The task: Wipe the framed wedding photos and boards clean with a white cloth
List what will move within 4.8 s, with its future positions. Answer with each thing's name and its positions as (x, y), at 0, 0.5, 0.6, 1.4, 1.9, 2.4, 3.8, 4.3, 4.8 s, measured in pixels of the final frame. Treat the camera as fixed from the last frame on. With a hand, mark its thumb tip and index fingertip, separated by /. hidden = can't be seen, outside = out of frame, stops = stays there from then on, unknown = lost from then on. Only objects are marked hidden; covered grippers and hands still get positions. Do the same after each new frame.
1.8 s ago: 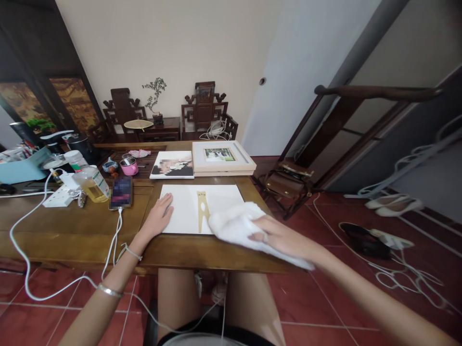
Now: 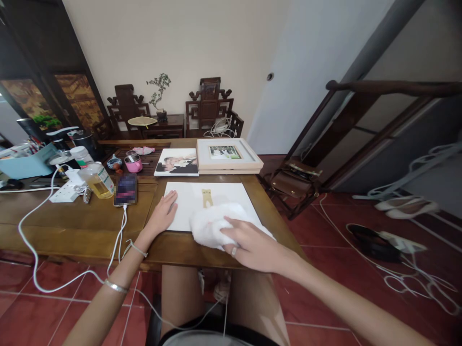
white cloth: (220, 224) (211, 187) (207, 198) (203, 190) (207, 207) (187, 210) (241, 189) (240, 203) (236, 195)
left hand: (178, 204)/(180, 194) (177, 204)/(180, 194) (177, 204)/(180, 194) (177, 204)/(180, 193) (177, 205)/(181, 196) (163, 190)/(169, 184) (177, 205)/(180, 194) stops
right hand: (226, 244)/(224, 249) (198, 202)/(197, 201) (200, 218)/(196, 217) (189, 206)/(187, 203) (209, 222)/(208, 223) (178, 232)/(175, 231) (241, 194)/(241, 201) (247, 207)/(245, 211) (244, 202)/(244, 207)

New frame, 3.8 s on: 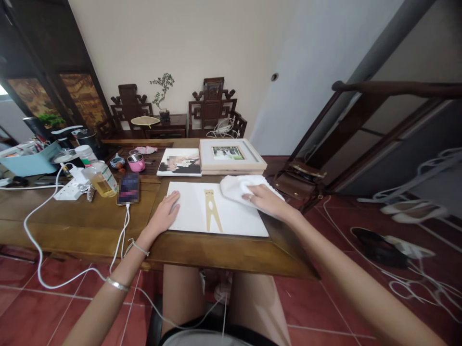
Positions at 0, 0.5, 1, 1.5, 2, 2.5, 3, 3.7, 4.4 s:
white cloth: (244, 189) (243, 203) (239, 196) (247, 205) (235, 201) (232, 195) (214, 209) (198, 194) (203, 188)
left hand: (180, 205)/(183, 194) (180, 205)/(183, 195) (180, 204)/(182, 194) (180, 204)/(183, 194) (180, 205)/(182, 195) (180, 204)/(182, 195) (180, 205)/(183, 195) (173, 195)/(177, 187) (179, 204)/(183, 196)
right hand: (244, 195)/(244, 201) (251, 208)/(248, 212) (247, 203)/(247, 208) (254, 204)/(247, 206) (239, 204)/(240, 209) (235, 194)/(233, 197) (220, 229)/(217, 234) (185, 215)/(182, 213) (194, 189)/(194, 194)

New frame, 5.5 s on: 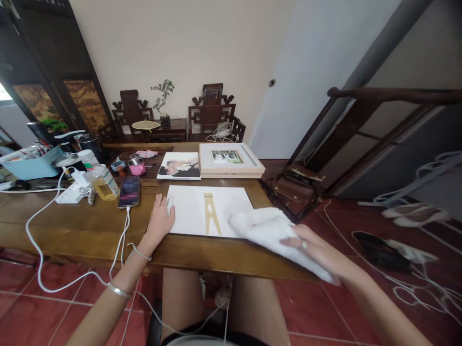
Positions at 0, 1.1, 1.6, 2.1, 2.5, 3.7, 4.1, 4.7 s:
white cloth: (271, 232) (219, 211) (257, 219) (311, 230) (276, 222) (260, 235) stops
black wedding photo board with white back: (212, 210) (206, 216) (230, 203) (255, 189) (218, 203) (173, 222) (174, 219) (170, 211)
left hand: (173, 207)/(170, 197) (168, 204)/(150, 186) (153, 237)/(138, 195) (158, 241)/(143, 220) (175, 250)/(183, 234) (157, 247)/(152, 237) (156, 240)/(150, 236) (153, 229)/(146, 223)
right hand: (279, 238)/(277, 239) (226, 238)/(223, 240) unknown

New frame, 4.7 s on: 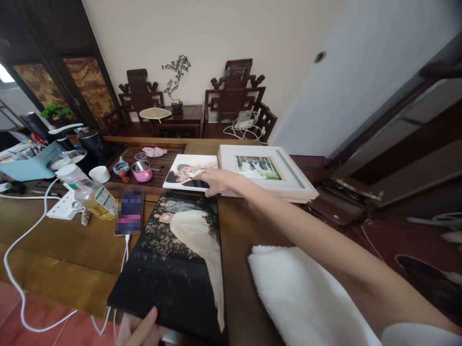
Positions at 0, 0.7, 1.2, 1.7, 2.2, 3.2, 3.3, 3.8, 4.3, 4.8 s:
black wedding photo board with white back: (179, 253) (186, 203) (194, 193) (186, 197) (191, 200) (199, 194) (199, 192) (205, 190) (205, 190) hidden
white wedding portrait board: (191, 172) (189, 161) (190, 163) (192, 172) (192, 174) (191, 168) stops
wood-framed garden wedding photo: (259, 167) (259, 167) (259, 167) (259, 167) (259, 167) (259, 167) (259, 167) (261, 165) (265, 164) (302, 146)
left hand: (155, 297)/(146, 268) (179, 225)/(168, 214) (190, 202)/(188, 205) (192, 196)/(191, 198) (190, 190)/(194, 195) (192, 183)/(188, 188) (191, 183)/(188, 187) (196, 183)/(196, 194) (233, 172)/(222, 170) (245, 161)/(238, 163)
right hand: (208, 193)/(193, 180) (211, 167)/(204, 168) (207, 177)/(198, 171) (210, 195)/(196, 186) (207, 201)/(195, 192) (253, 191)/(244, 184) (251, 192)/(244, 183) (293, 176)/(299, 180) (297, 175)/(298, 179) (350, 169)/(340, 170)

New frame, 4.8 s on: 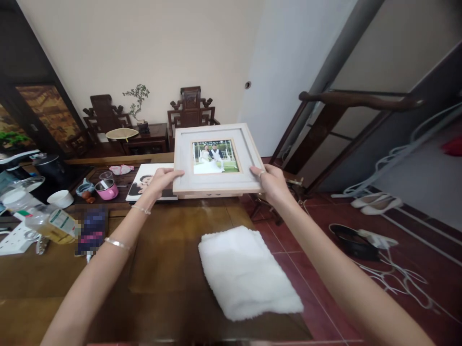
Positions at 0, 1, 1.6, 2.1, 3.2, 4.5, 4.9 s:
white cloth: (245, 272) (243, 256) (230, 227) (229, 226) (223, 247) (216, 202) (226, 256)
wood-framed garden wedding photo: (215, 157) (151, 253) (187, 250) (188, 243) stops
left hand: (184, 171)/(183, 174) (101, 285)/(115, 277) (150, 264)/(155, 267) (150, 249)/(157, 228) (150, 248)/(160, 228) stops
right hand: (250, 168)/(248, 170) (257, 308)/(232, 300) (252, 262)/(224, 247) (244, 261)/(222, 250) (237, 295)/(209, 279) (214, 226)/(202, 211) (236, 313)/(206, 297)

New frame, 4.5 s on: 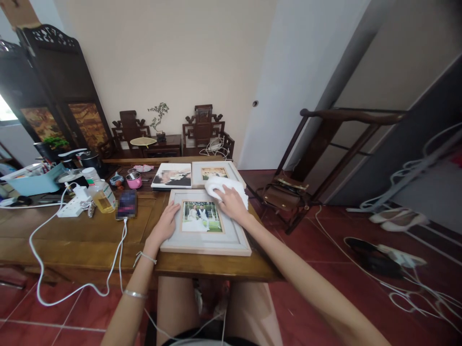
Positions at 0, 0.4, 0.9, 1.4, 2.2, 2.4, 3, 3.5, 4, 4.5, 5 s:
white cloth: (225, 190) (231, 227) (222, 191) (229, 232) (233, 243) (227, 224) (233, 227) (220, 196) (223, 242) (201, 201) (207, 208)
left hand: (172, 217)/(182, 206) (173, 218)/(182, 205) (176, 217)/(183, 207) (173, 219)/(182, 207) (173, 219)/(182, 206) (173, 220)/(182, 207) (174, 219)/(182, 205) (172, 220)/(183, 207) (173, 219)/(183, 206) (176, 213)/(181, 203) (181, 212)/(182, 203)
right hand: (223, 203)/(213, 192) (237, 253)/(215, 244) (217, 204)/(210, 196) (240, 257)/(216, 248) (251, 270)/(217, 260) (238, 247)/(212, 237) (242, 250)/(215, 243) (220, 210)/(203, 201) (228, 265)/(200, 257) (198, 216)/(183, 209) (202, 227)/(184, 222)

